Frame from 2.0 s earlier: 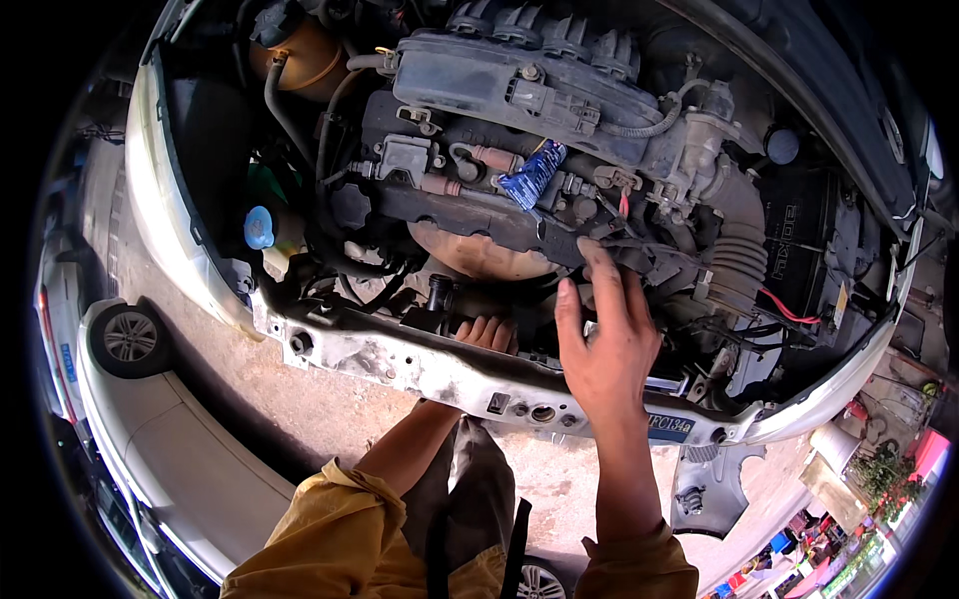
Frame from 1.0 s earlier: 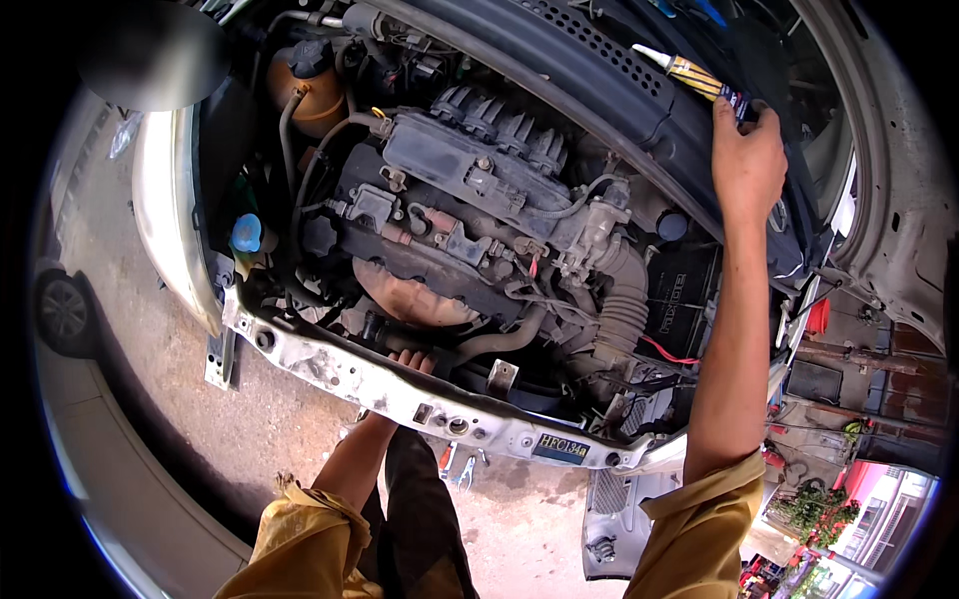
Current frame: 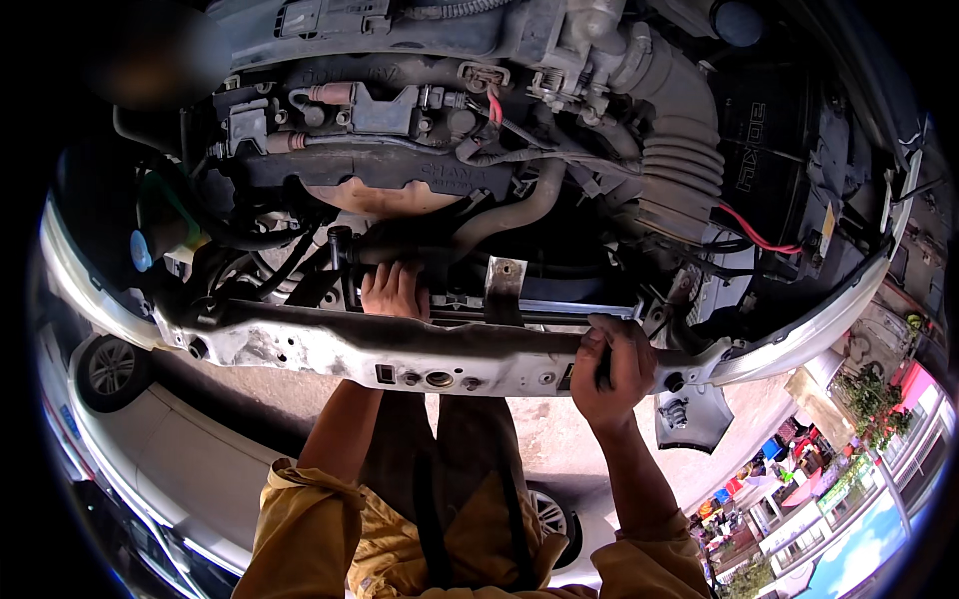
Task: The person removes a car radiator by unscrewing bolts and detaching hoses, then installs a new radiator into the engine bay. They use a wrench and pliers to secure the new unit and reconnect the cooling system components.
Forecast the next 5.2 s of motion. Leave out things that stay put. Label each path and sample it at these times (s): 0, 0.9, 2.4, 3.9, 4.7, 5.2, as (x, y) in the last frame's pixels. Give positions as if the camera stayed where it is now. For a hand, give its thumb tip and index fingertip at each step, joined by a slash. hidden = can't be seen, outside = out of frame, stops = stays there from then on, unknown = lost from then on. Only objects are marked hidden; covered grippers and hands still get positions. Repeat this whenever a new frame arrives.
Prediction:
left hand: (420, 287)/(415, 262) (422, 287)/(419, 264) (135, 143)/(118, 109) (169, 31)/(161, 19) unknown
right hand: (602, 331)/(598, 316) (605, 330)/(601, 318) (595, 304)/(600, 292) (604, 309)/(610, 309) (613, 313)/(616, 310) (612, 313)/(614, 306)

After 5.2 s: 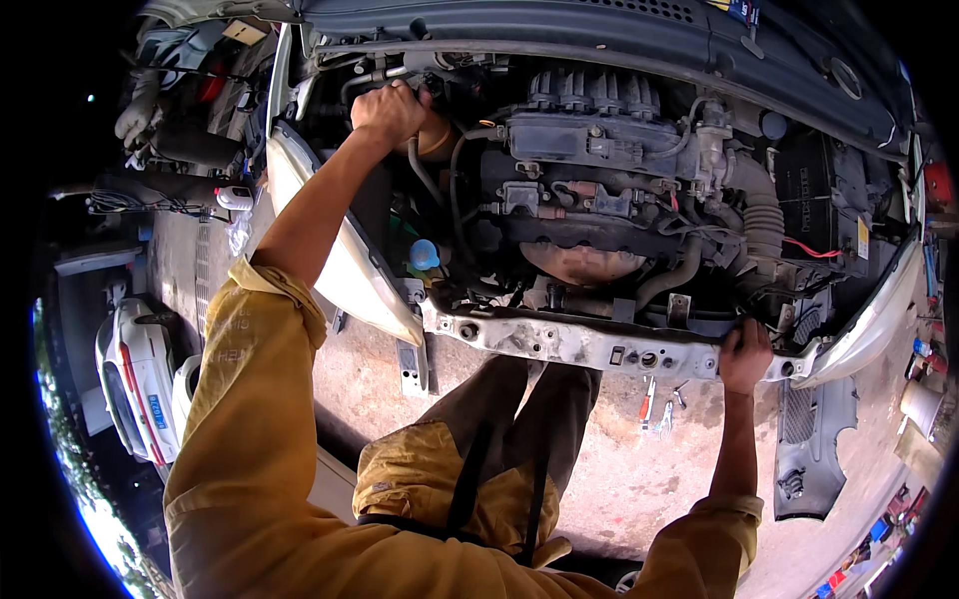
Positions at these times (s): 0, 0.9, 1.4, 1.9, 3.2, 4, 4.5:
black coolant reservoir cap: (415, 100) (411, 107) (411, 105) (400, 105) (374, 12) outside outside
left hand: (427, 92)/(396, 96) (428, 85)/(384, 106) (407, 94)/(388, 89) (412, 98)/(401, 77) (349, 6)/outside outside outside

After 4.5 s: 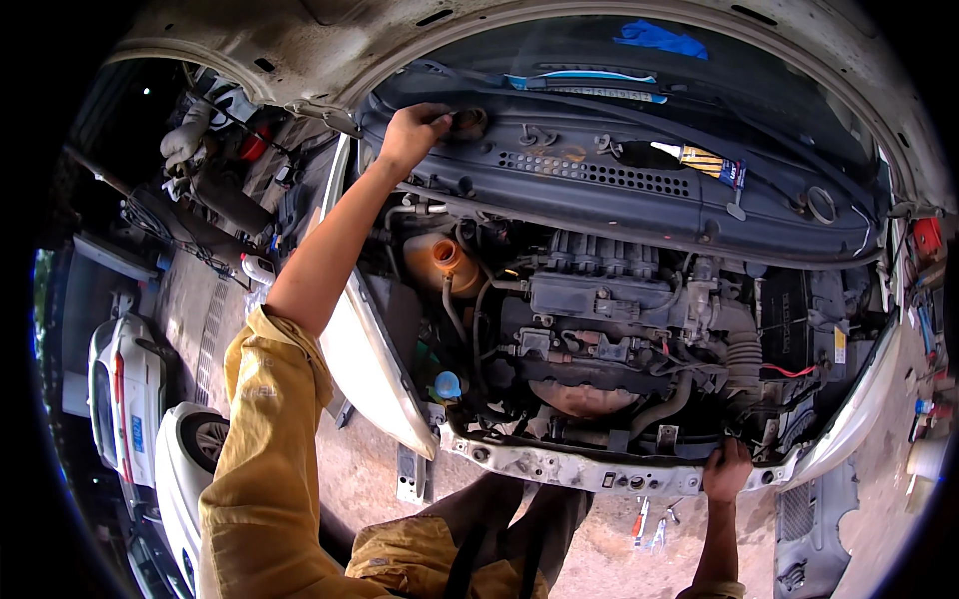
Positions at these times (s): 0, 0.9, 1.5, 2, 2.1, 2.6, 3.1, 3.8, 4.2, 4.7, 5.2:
left hand: (447, 117)/(446, 111) (509, 431)/(513, 421) (504, 423)/(508, 418) (494, 416)/(497, 412) (492, 412)/(493, 406) (586, 423)/(564, 404) (575, 406)/(552, 381) (609, 421)/(587, 395) (608, 419)/(591, 394) (608, 426)/(589, 405) (592, 429)/(579, 416)
right hand: (724, 450)/(725, 448) (725, 452)/(727, 449) (722, 448)/(727, 442) (723, 442)/(729, 443) (721, 441)/(727, 440) (636, 559)/(643, 554) outside outside stops

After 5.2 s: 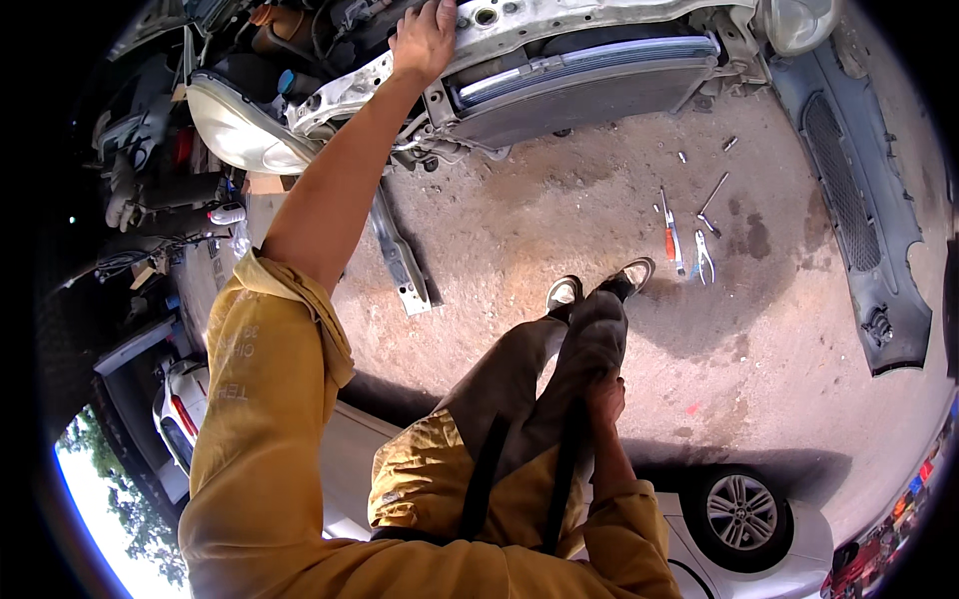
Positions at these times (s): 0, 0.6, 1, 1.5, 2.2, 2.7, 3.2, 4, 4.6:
metal bumper reinforcement beam: (390, 243) (390, 243) (390, 243) (390, 243) (365, 199) (372, 179) (319, 183) (258, 224) (276, 260)
left hand: (444, 11)/(425, 9) (509, 402)/(503, 399) (498, 382)/(481, 377) (435, 359)/(429, 356) (387, 246)/(394, 250) (384, 215)/(398, 225) (332, 211)/(342, 224) (277, 253)/(278, 265) (287, 275)/(281, 279)
right hand: (600, 374)/(610, 372) (611, 366)/(619, 360) (607, 351)/(614, 346) (526, 287)/(527, 291) (355, 256)/(354, 252) (349, 245)/(348, 241) (353, 251)/(353, 249) (334, 280)/(337, 279) (353, 298)/(354, 305)

